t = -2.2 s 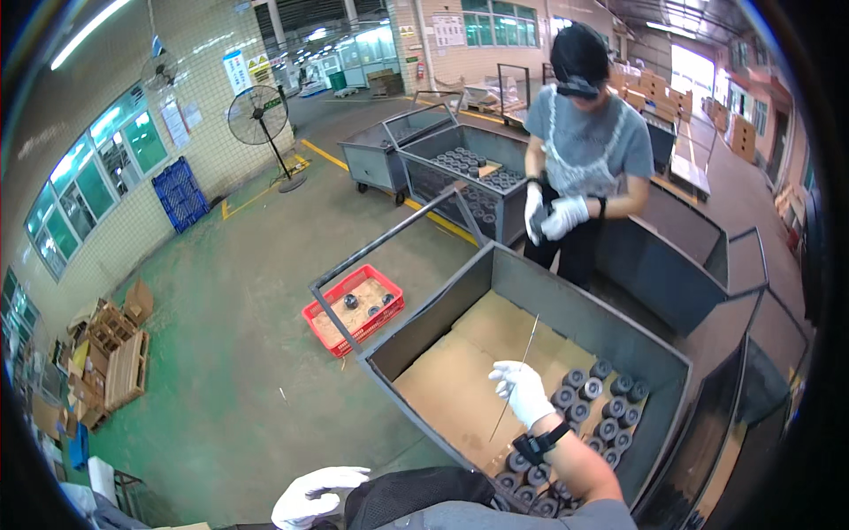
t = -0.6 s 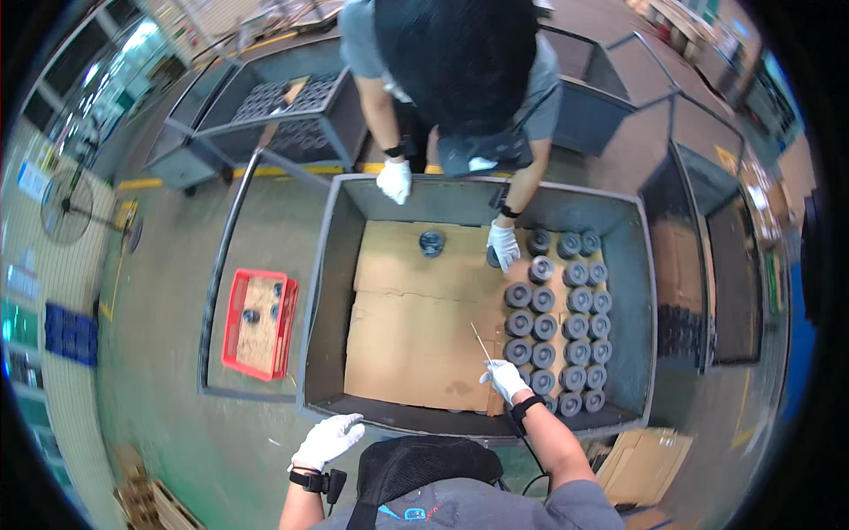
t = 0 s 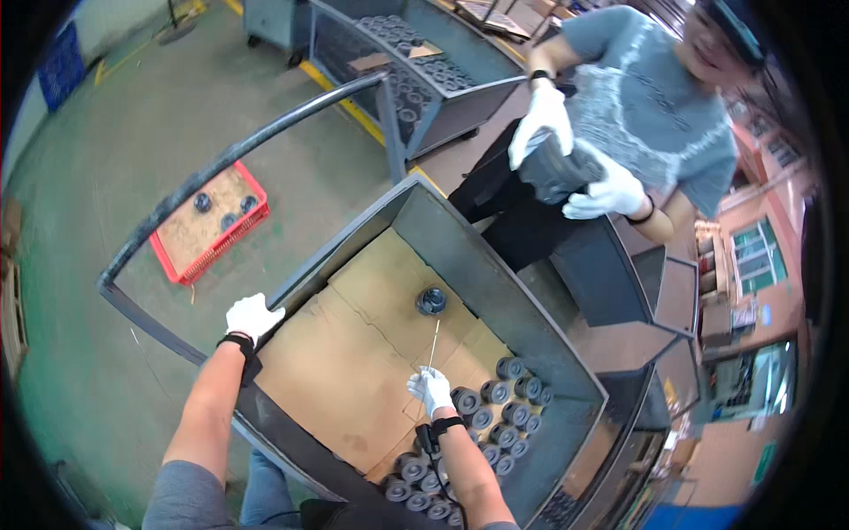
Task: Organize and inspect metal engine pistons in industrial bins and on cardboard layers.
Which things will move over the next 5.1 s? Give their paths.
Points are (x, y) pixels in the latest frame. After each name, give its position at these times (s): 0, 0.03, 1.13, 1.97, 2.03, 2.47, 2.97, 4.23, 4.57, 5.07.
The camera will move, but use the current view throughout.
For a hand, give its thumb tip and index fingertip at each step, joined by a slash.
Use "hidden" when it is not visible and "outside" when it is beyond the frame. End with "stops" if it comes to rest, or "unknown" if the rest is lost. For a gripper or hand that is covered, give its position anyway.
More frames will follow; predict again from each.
thin metal rod: (428, 371) (428, 367) (429, 297) (431, 295) (437, 299) stops
dark gray metal piston: (395, 489) (395, 489) (395, 489) (395, 489) (395, 489) (395, 489) (381, 475) hidden (432, 483) (425, 446)
left hand: (283, 312)/(262, 307) (283, 312)/(263, 308) (275, 322)/(259, 323) (277, 320)/(259, 321) (277, 321)/(259, 321) (265, 308)/(250, 307) (252, 300)/(246, 297) (336, 491)/(348, 492) (373, 528)/(382, 522) outside/(385, 519)
right hand: (424, 372)/(420, 369) (425, 368)/(421, 364) (432, 300)/(433, 297) (438, 317)/(444, 307) (438, 334)/(446, 323) (395, 473)/(401, 469) (404, 456)/(437, 456) (391, 526)/(390, 522) outside outside/(415, 529)

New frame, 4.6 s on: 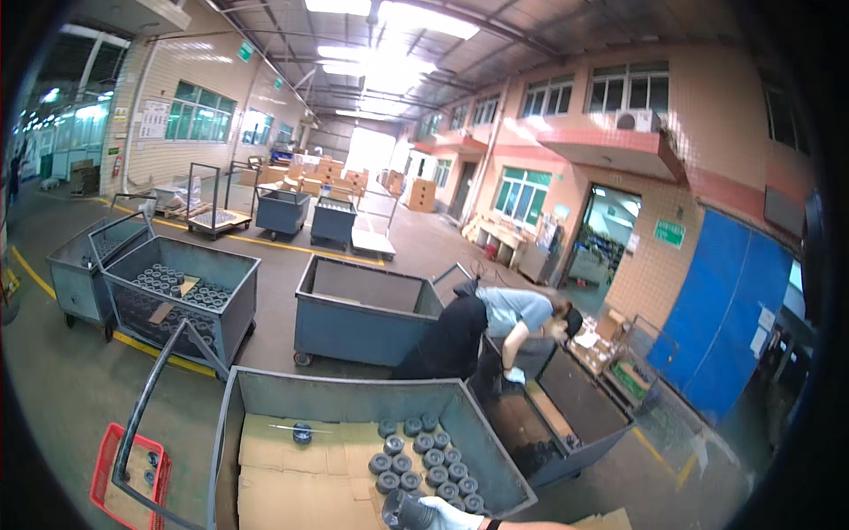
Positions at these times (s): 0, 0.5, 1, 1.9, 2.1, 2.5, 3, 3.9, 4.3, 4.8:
dark gray metal piston: (415, 514) (393, 511) outside outside outside hidden hidden hidden hidden hidden
right hand: outside/(392, 513) (400, 517)/(383, 508) outside outside outside outside unknown

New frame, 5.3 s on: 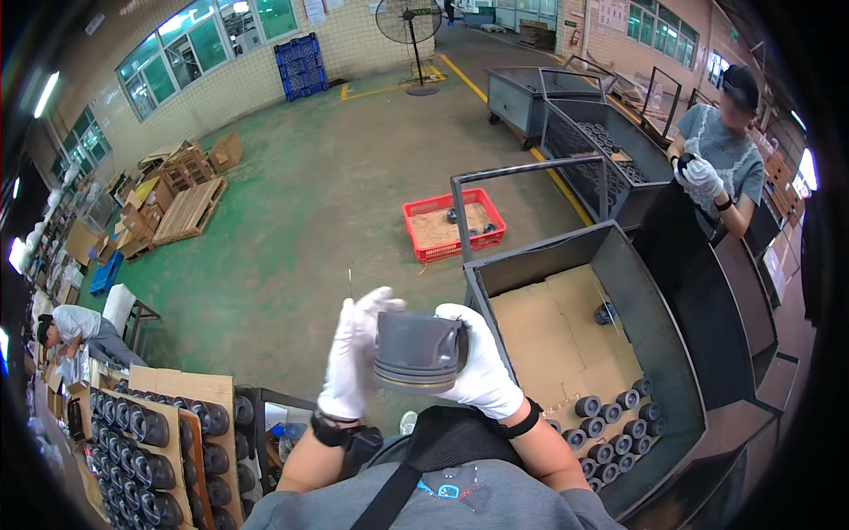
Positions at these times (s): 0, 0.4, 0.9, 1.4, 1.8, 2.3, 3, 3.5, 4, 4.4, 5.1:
dark gray metal piston: (419, 351) (415, 350) (367, 328) (363, 298) (413, 292) (547, 304) (563, 335) (571, 329) stops
dark gray metal piston: hidden hidden hidden hidden hidden hidden hidden (542, 442) (537, 439) (563, 343) (400, 260)
left hand: (347, 310)/(385, 293) (374, 317)/(417, 319) (342, 307)/(374, 303) (373, 288)/(412, 298) (392, 265)/(442, 280) (508, 307)/(502, 308) (496, 336)/(497, 332) (491, 332)/(495, 329) (495, 331)/(496, 331) (524, 339)/(518, 318) (370, 258)/(402, 245)
right hand: (415, 383)/(436, 318) (420, 383)/(448, 302) (396, 369)/(416, 298) (397, 348)/(398, 314) (434, 342)/(469, 284) (536, 336)/(533, 332) (559, 356)/(563, 353) (532, 423)/(538, 429) (527, 441)/(548, 445) (581, 354)/(560, 339) (473, 271)/(438, 307)

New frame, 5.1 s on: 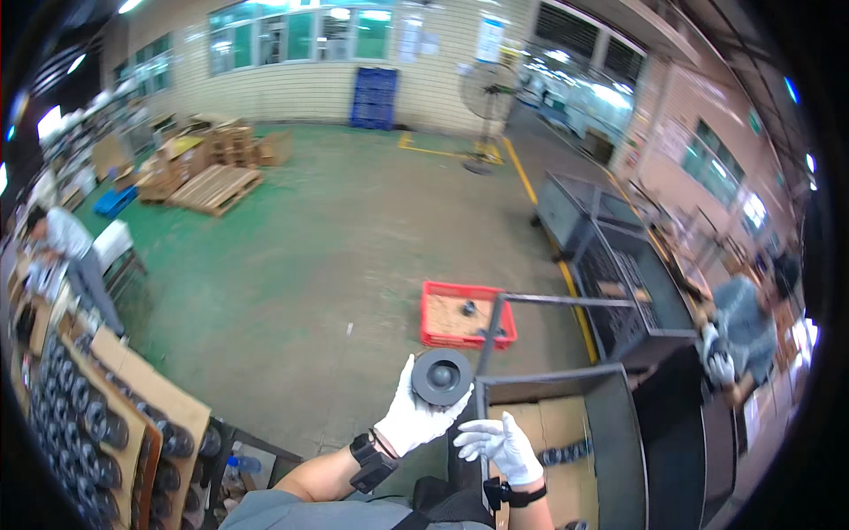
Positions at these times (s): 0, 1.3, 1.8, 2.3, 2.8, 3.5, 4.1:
dark gray metal piston: (440, 378) (449, 448) (426, 462) (417, 453) (488, 494) hidden hidden
left hand: (409, 364)/(446, 363) (397, 422)/(447, 422) (379, 424)/(443, 425) (381, 425)/(437, 439) outside/(533, 519) outside unknown
right hand: (509, 412)/(459, 429) (475, 459)/(459, 418) (450, 493)/(469, 434) (433, 488)/(455, 432) (449, 509)/(498, 473) unknown

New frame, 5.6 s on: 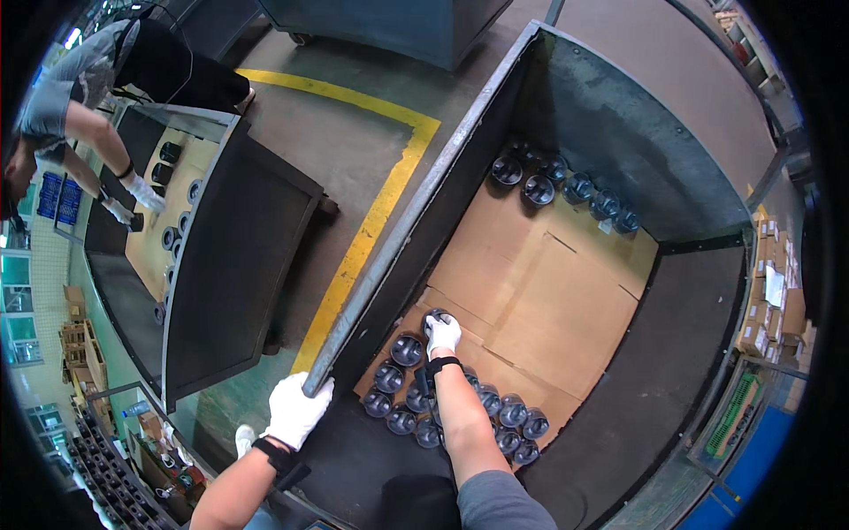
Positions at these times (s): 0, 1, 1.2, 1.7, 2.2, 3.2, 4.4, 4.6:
left hand: (334, 382)/(322, 390) (298, 362)/(291, 361) (292, 353)/(286, 354) (293, 353)/(287, 353) (297, 361)/(286, 365) (314, 368)/(301, 377) (177, 468)/(185, 461) (126, 457)/(144, 464)
right hand: (431, 316)/(440, 309) (510, 416)/(523, 412) (513, 412)/(518, 416) (522, 416)/(529, 420) (457, 387)/(475, 382) (471, 397)/(489, 393) (171, 473)/(182, 469) (122, 435)/(131, 432)

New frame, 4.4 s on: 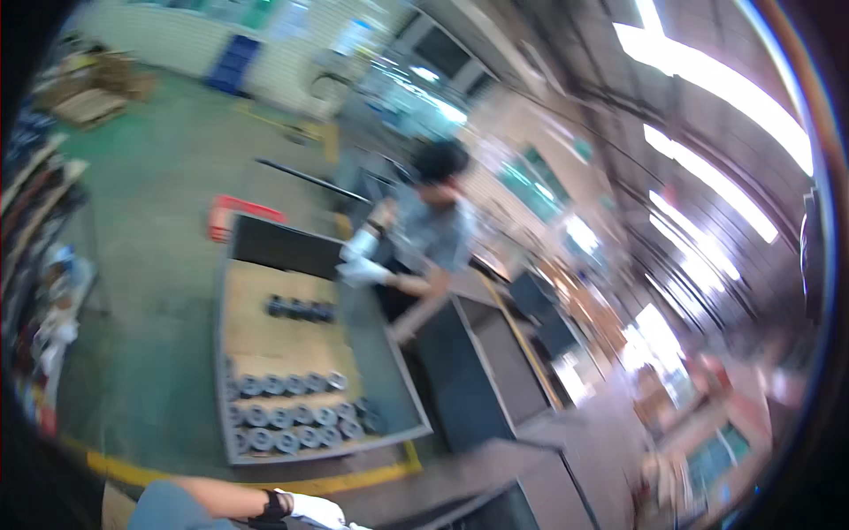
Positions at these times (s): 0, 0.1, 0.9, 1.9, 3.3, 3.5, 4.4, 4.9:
left hand: outside (324, 516)/(313, 524) unknown
right hand: outside (324, 501)/(322, 502) (159, 373)/(158, 386) (138, 250)/(137, 261) (185, 227)/(182, 235) (186, 231)/(190, 237) (209, 228)/(214, 230) (202, 217)/(205, 220)

